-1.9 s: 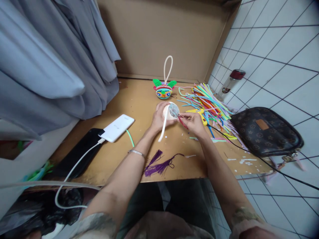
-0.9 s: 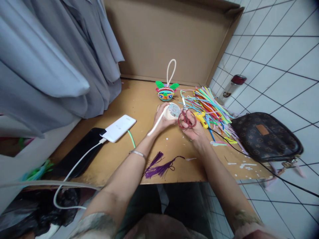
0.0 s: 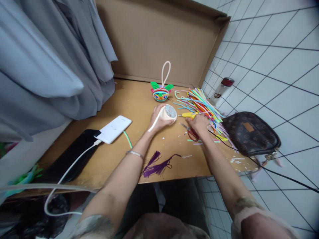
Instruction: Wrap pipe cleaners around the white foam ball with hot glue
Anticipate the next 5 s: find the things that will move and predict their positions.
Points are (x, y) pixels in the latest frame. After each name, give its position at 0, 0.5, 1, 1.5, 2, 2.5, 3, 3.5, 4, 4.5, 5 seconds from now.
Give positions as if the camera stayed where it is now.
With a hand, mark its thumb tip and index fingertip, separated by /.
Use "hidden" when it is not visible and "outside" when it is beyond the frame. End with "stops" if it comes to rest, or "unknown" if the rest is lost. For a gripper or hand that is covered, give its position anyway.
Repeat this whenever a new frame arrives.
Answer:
cream white pipe cleaner: (157, 119) (154, 118) (150, 122) (153, 123) (155, 124) (151, 119) (153, 122) (154, 123) (154, 121) (156, 123) (158, 124)
yellow hot glue gun: (190, 116) (196, 104) (187, 109) stops
left hand: (171, 122)/(167, 106) (171, 122)/(166, 107) (171, 124)/(169, 108) (171, 125)/(171, 108) stops
right hand: (187, 119)/(197, 118) (192, 110)/(198, 109) (184, 114)/(191, 110) (185, 115)/(192, 109) (185, 116)/(191, 112) (183, 116)/(189, 114) (184, 115)/(189, 113) (185, 117)/(188, 114) (182, 116)/(187, 114) (185, 116)/(188, 114) (185, 116)/(189, 114)

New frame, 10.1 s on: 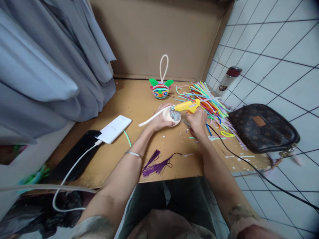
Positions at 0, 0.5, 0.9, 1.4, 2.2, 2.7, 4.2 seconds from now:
cream white pipe cleaner: (153, 117) (154, 117) (153, 117) (152, 117) (156, 119) (155, 119) (187, 119)
yellow hot glue gun: (189, 106) (188, 107) (189, 107) (190, 106) (189, 106) (189, 106) (197, 117)
right hand: (188, 112)/(192, 109) (187, 113)/(191, 110) (188, 113)/(192, 110) (187, 112)/(191, 110) (187, 112)/(191, 110) (187, 113)/(190, 110) (176, 111)/(171, 110)

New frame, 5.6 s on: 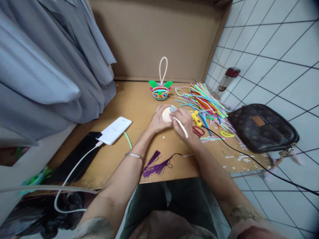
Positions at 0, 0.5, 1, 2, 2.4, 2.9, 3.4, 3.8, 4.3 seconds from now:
cream white pipe cleaner: (180, 124) (180, 125) (178, 126) (173, 130) (172, 131) (172, 132) (173, 129) stops
left hand: (172, 122)/(170, 108) (172, 122)/(171, 107) (166, 113)/(171, 107) (165, 105)/(168, 107) stops

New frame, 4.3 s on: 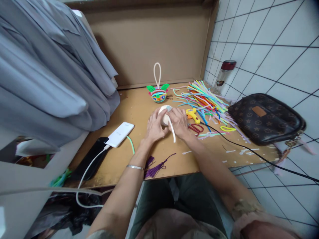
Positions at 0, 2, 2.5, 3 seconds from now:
cream white pipe cleaner: (172, 127) (150, 114) (151, 115) (153, 117)
yellow hot glue gun: (192, 115) (181, 95) (176, 102) (174, 103)
left hand: (170, 126)/(167, 110) (167, 117)/(159, 104) unknown
right hand: (169, 117)/(165, 114) (181, 102)/(189, 98) (177, 108)/(182, 103) (175, 109)/(180, 105)

